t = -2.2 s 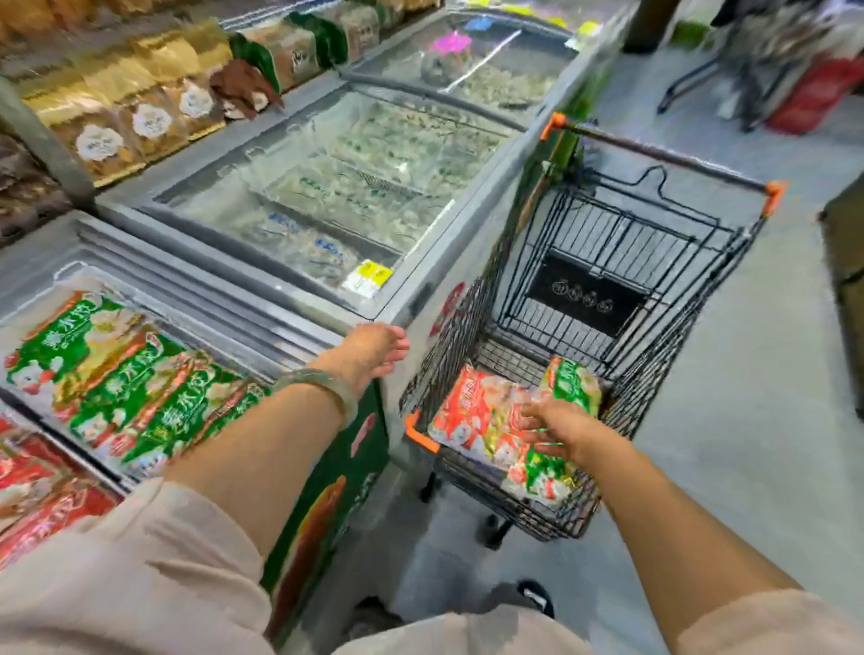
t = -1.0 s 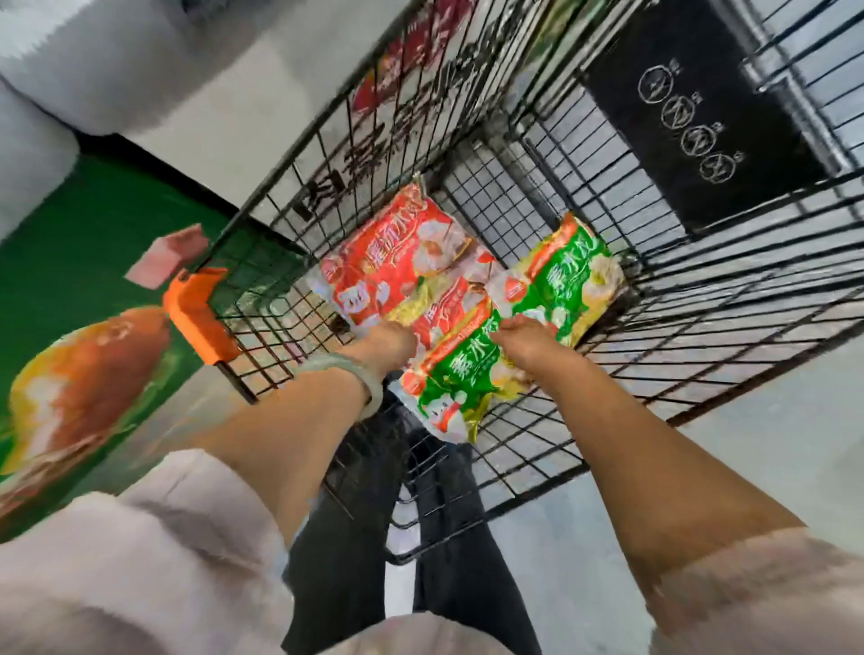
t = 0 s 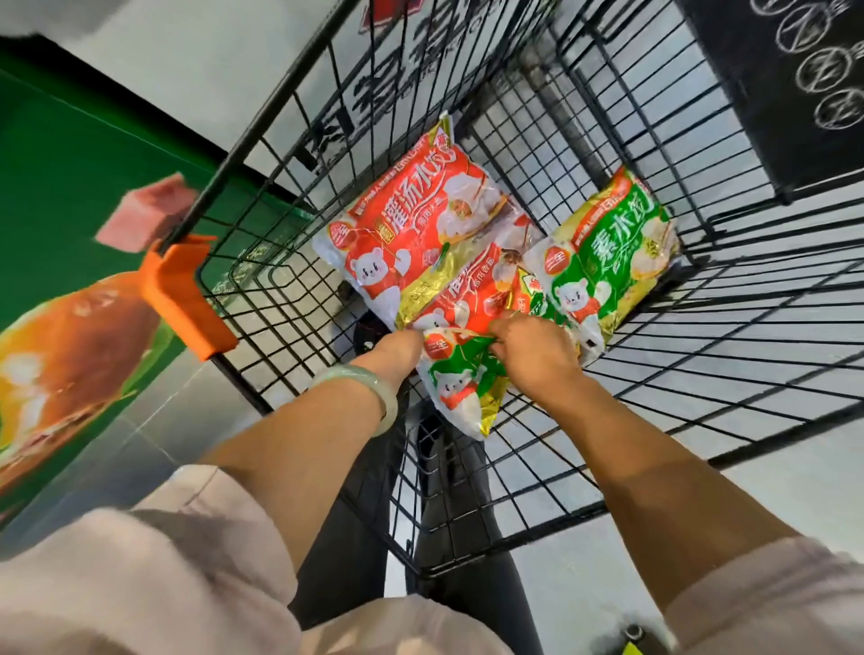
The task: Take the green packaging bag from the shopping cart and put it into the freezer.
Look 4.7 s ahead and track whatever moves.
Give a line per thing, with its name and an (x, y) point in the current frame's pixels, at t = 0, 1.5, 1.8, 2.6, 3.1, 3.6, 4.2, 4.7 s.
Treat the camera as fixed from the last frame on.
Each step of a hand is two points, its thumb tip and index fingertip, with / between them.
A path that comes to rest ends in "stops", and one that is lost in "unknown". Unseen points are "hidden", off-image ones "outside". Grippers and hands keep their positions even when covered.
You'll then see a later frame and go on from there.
green dumpling bag: (489, 354) outside outside outside outside outside outside outside
right hand: (493, 337)/(487, 328) outside/(189, 514) outside outside outside outside outside outside

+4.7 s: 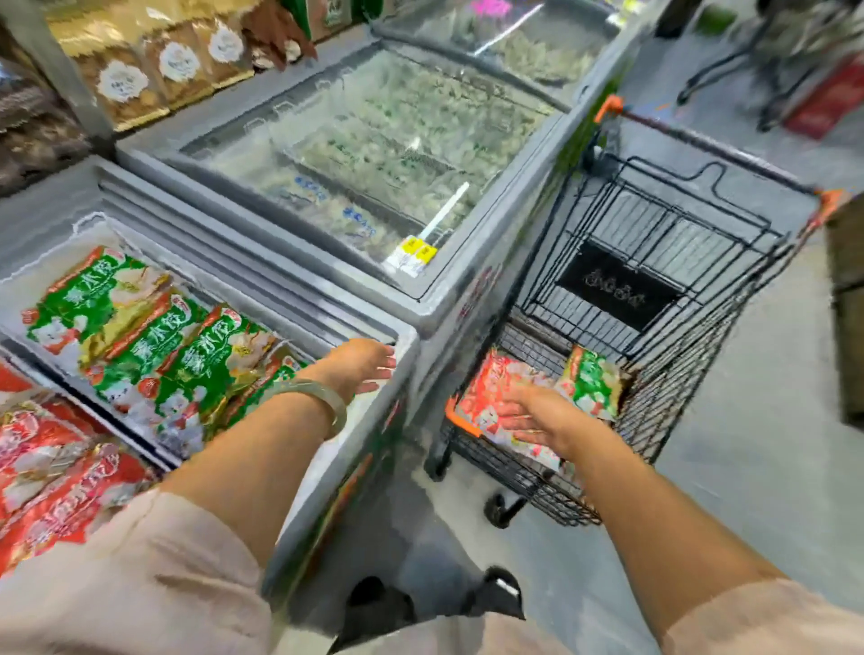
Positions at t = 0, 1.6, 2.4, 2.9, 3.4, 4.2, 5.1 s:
green dumpling bag: (591, 384) (598, 366) (591, 363) (600, 348) (587, 335) (370, 507) (210, 394)
left hand: (387, 347)/(396, 353) (555, 394)/(559, 390) (577, 362)/(585, 358) (601, 330)/(607, 339) (563, 306)/(571, 305) (265, 535)/(312, 518) (129, 444)/(142, 449)
right hand: (502, 394)/(496, 399) (588, 374)/(582, 374) (606, 371)/(607, 372) (600, 344)/(594, 346) (636, 287)/(600, 302) (397, 394)/(394, 439) (237, 306)/(242, 318)

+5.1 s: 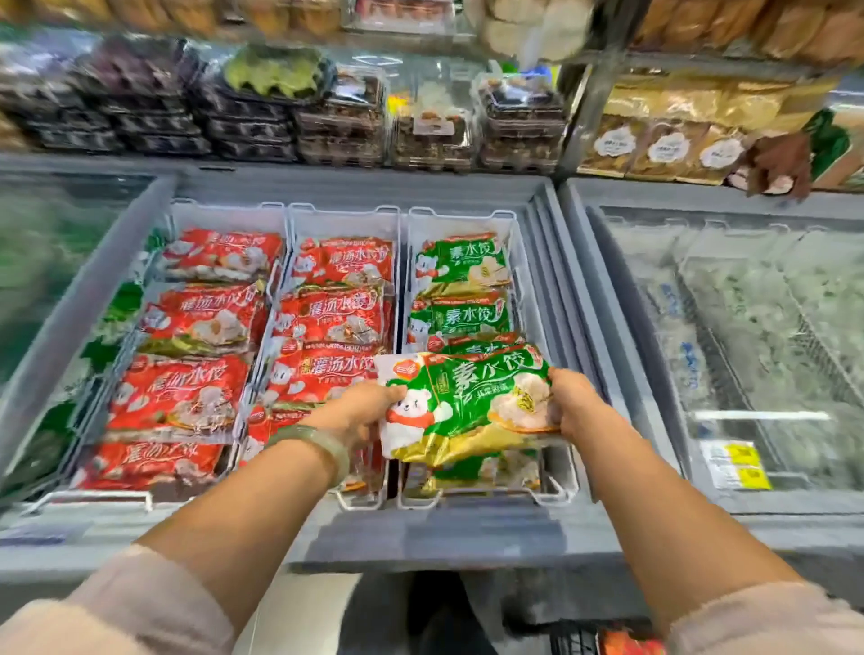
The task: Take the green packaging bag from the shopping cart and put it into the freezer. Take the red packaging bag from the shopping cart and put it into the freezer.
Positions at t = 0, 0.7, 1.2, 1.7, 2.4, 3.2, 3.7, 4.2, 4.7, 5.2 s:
green dumpling bag: (467, 401) (473, 322) (462, 304) stops
left hand: (407, 389)/(408, 399) (426, 301)/(435, 304) (422, 287)/(422, 294) (452, 284)/(455, 291) (518, 391)/(527, 401) outside outside outside/(648, 641) outside/(653, 643) outside/(629, 651)
right hand: (550, 367)/(540, 375) (528, 300)/(525, 310) (535, 297)/(543, 288) (557, 321)/(552, 326) (653, 516)/(644, 518) outside outside outside outside outside

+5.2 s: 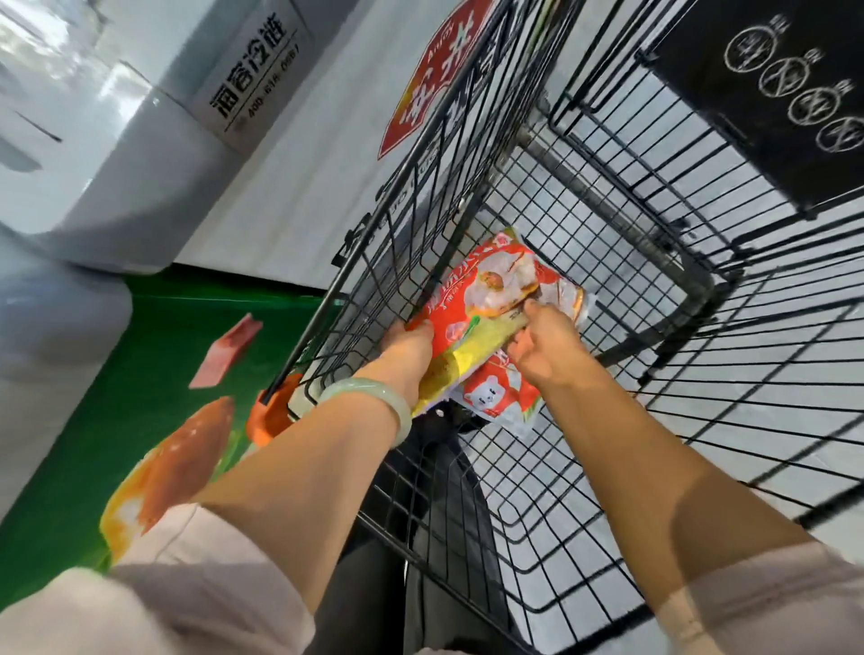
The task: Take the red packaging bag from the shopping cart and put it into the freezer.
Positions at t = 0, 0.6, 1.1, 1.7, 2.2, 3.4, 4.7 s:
red dumpling bag with gold edge: (466, 317) (527, 349) (38, 486) outside outside outside hidden
left hand: (432, 312)/(410, 326) (449, 303)/(487, 348) outside unknown
right hand: (522, 308)/(509, 298) (606, 356)/(581, 340) (404, 509)/(399, 347) outside outside outside outside

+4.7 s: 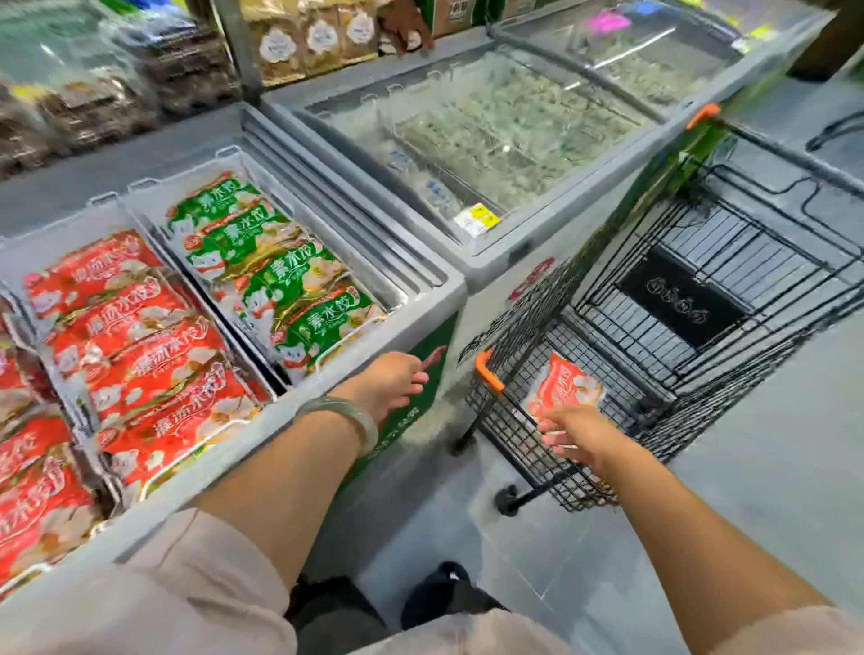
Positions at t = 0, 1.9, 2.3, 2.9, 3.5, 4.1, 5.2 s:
red dumpling bag with silver edge: (564, 392) hidden (556, 401) (587, 411) (548, 373) (303, 425) (94, 385)

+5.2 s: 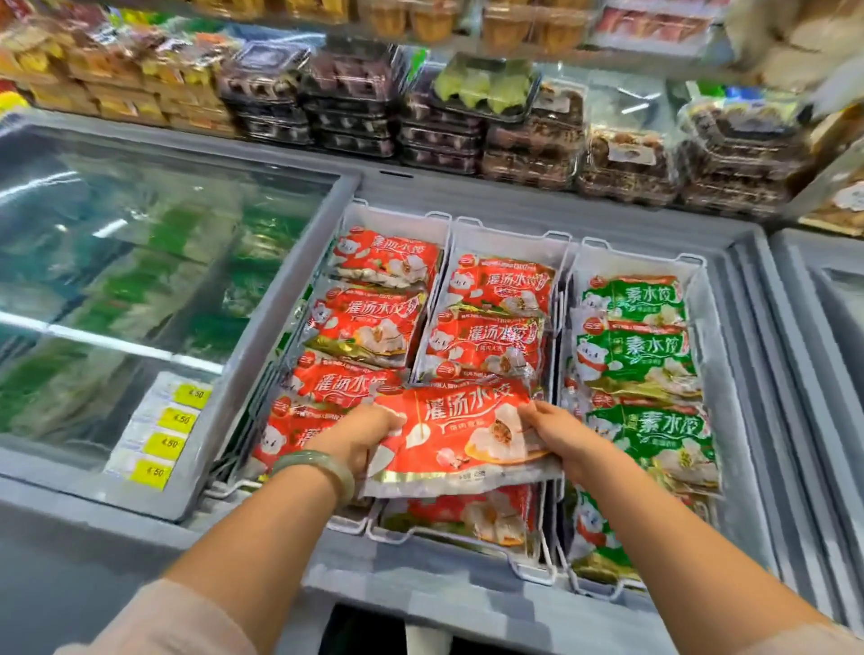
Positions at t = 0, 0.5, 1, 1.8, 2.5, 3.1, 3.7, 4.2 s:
red dumpling bag with gold edge: (297, 443) (297, 443) (297, 443) (325, 449) (322, 458) (334, 468) stops
red dumpling bag with silver edge: (459, 435) (375, 362) (359, 357) (360, 363) (360, 363) (338, 369) (342, 364) (342, 360)
left hand: (404, 424)/(407, 426) (325, 352)/(324, 339) (312, 415)/(272, 389) (302, 417)/(249, 415) (325, 403)/(287, 390) (274, 383)/(261, 372) (346, 362)/(329, 340) (344, 361)/(325, 336)
right hand: (518, 406)/(508, 416) (419, 363)/(426, 363) (391, 403)/(417, 366) (356, 451)/(382, 450) (338, 455)/(346, 412) (375, 399)/(386, 366) (343, 391)/(362, 356) (339, 390)/(358, 354)

